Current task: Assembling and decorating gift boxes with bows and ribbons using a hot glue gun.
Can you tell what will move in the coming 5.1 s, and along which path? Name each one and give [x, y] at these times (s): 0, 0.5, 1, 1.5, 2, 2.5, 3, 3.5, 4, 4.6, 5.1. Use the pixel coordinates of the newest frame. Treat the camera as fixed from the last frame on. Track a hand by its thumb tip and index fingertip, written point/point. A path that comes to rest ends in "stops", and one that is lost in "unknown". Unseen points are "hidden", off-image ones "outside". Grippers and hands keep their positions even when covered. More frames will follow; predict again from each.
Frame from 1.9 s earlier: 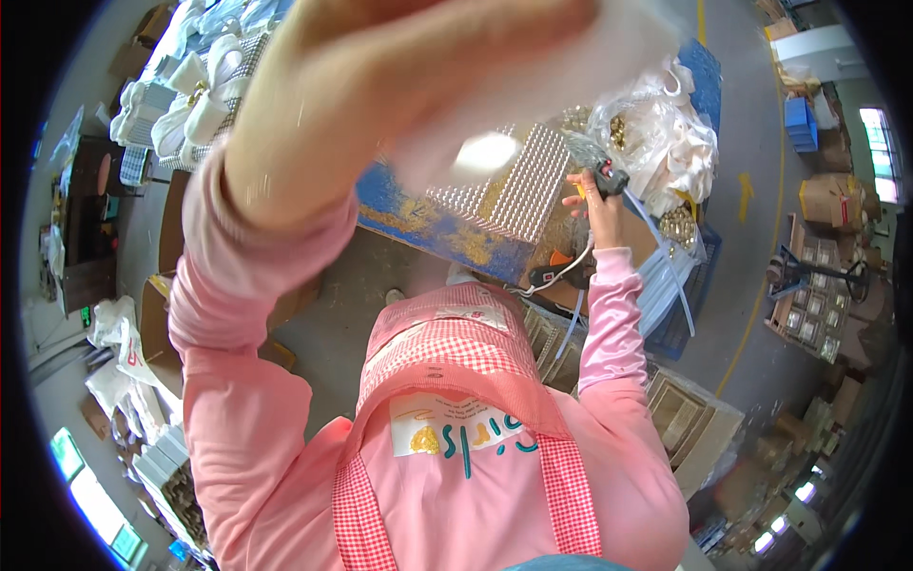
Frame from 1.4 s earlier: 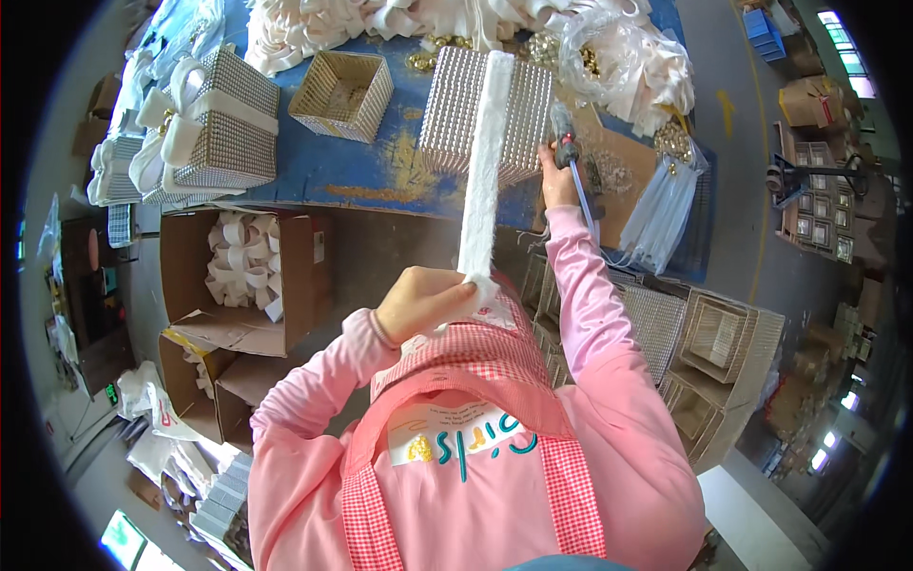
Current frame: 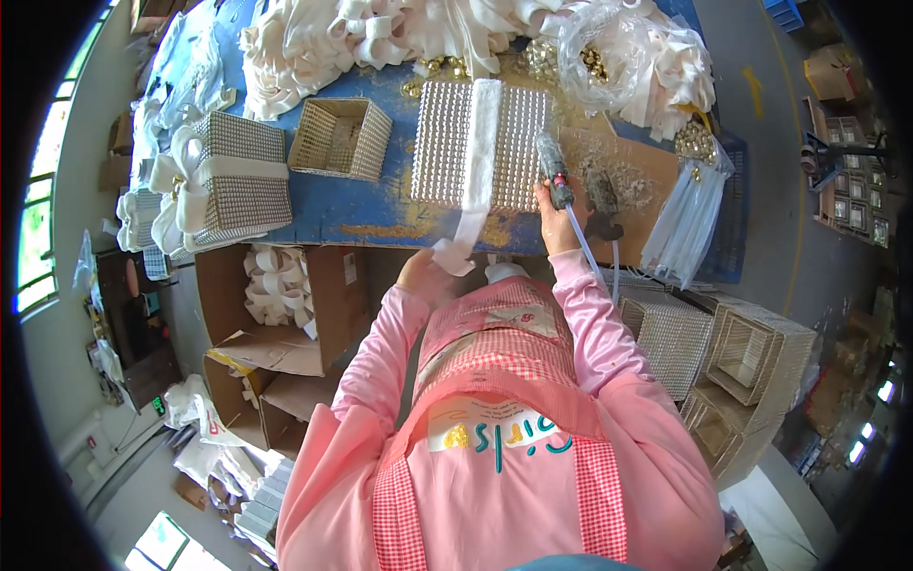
white fuzzy ribbon strip: [481, 154] [476, 142] [476, 142] [485, 150] [485, 165] [488, 151] [475, 187] [475, 66] [485, 66] [500, 68] [476, 106]
gray hot glue gun: [553, 173] [548, 162] [547, 166] [575, 181] [586, 109] [624, 157] [612, 204] [588, 161] [566, 115] [553, 128] [579, 154]
left hand: [440, 244]/[456, 243] [444, 139]/[446, 121] [497, 218]/[489, 166] [442, 196]/[426, 169] [450, 97]/[435, 108] [471, 226]/[463, 215] [474, 266]/[481, 256] [471, 33]/[469, 36] [495, 18]/[487, 19] [510, 10]/[509, 26] [476, 100]/[482, 101]
right hand: [547, 185]/[558, 183] [539, 179]/[552, 177] [540, 181]/[553, 179] [564, 191]/[568, 192] [571, 115]/[574, 119] [614, 159]/[603, 164] [596, 223]/[599, 213] [585, 189]/[594, 167] [562, 146]/[583, 133] [551, 146]/[566, 134] [578, 166]/[573, 169]

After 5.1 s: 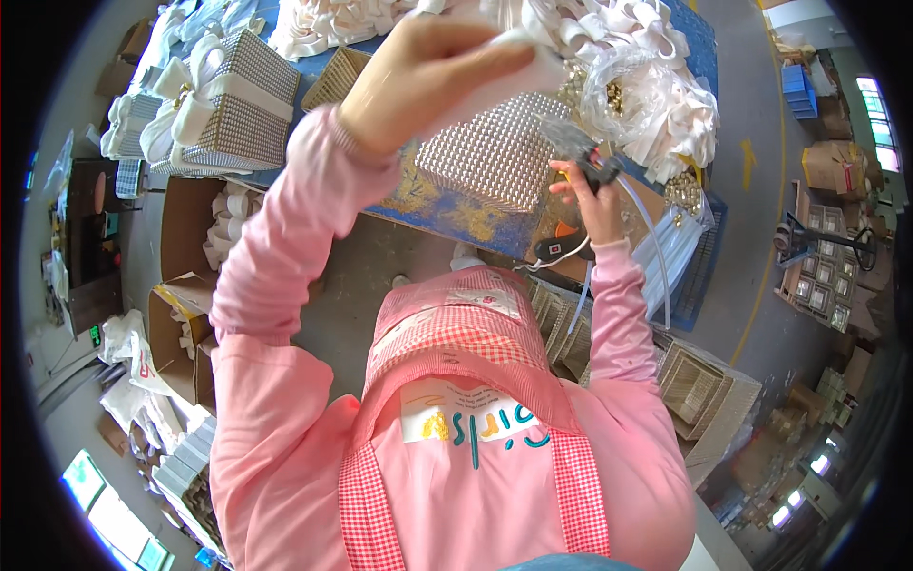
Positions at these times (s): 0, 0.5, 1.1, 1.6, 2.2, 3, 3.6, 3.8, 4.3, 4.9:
pearl-studded gift box: [492, 148] [492, 148] [492, 148] [492, 148] [492, 148] [497, 142] [511, 133] stops
white fuzzy ribbon strip: [525, 71] [484, 155] [483, 129] [481, 132] [481, 132] [492, 143] [497, 132] [504, 117] [514, 89] [521, 91]
gray hot glue gun: [582, 156] [576, 164] [565, 161] [562, 170] [564, 166] [595, 108] [634, 173] [633, 185] [572, 155] [568, 154]
left hand: [538, 61]/[532, 69] [461, 233]/[458, 241] [451, 194]/[448, 192] [503, 98]/[511, 64] [434, 209]/[443, 170] [468, 89]/[448, 90] [478, 194]/[507, 181] [500, 157]/[515, 146] [514, 74]/[521, 89] [517, 74]/[527, 93]
right hand: [580, 165]/[571, 169] [547, 171]/[565, 173] [542, 169]/[555, 171] [535, 176]/[548, 173] [546, 175]/[555, 177] [580, 109]/[582, 113] [622, 172]/[615, 171] [622, 193]/[614, 189] [558, 182]/[577, 175] [560, 177]/[574, 171]

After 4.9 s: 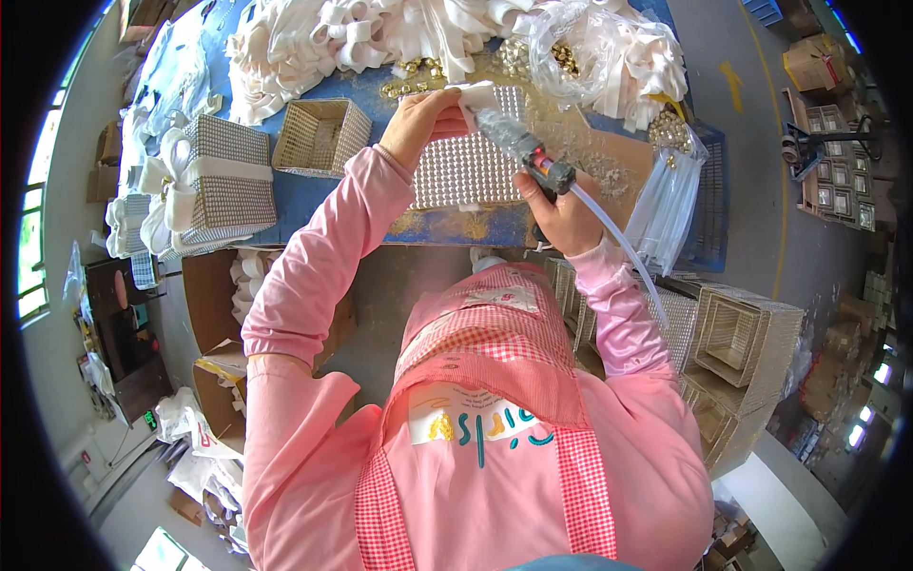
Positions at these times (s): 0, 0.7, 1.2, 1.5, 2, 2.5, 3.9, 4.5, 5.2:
white fuzzy ribbon strip: [475, 101] [477, 70] [468, 50] [469, 53] [483, 93] [470, 148] stops
gray hot glue gun: [528, 151] [559, 128] [538, 95] [522, 106] [572, 138] [547, 153] stops
left hand: [460, 89]/[478, 103] [461, 53]/[471, 61] [459, 24]/[466, 28] [460, 30]/[465, 30] [465, 94]/[473, 92] [474, 201]/[480, 201] [482, 210]/[489, 218] [488, 210]/[496, 208] [507, 224]/[501, 183]
right hand: [525, 176]/[540, 165] [550, 154]/[556, 145] [530, 118]/[550, 112] [518, 123]/[534, 117] [566, 145]/[552, 154] [535, 165]/[550, 165] stops

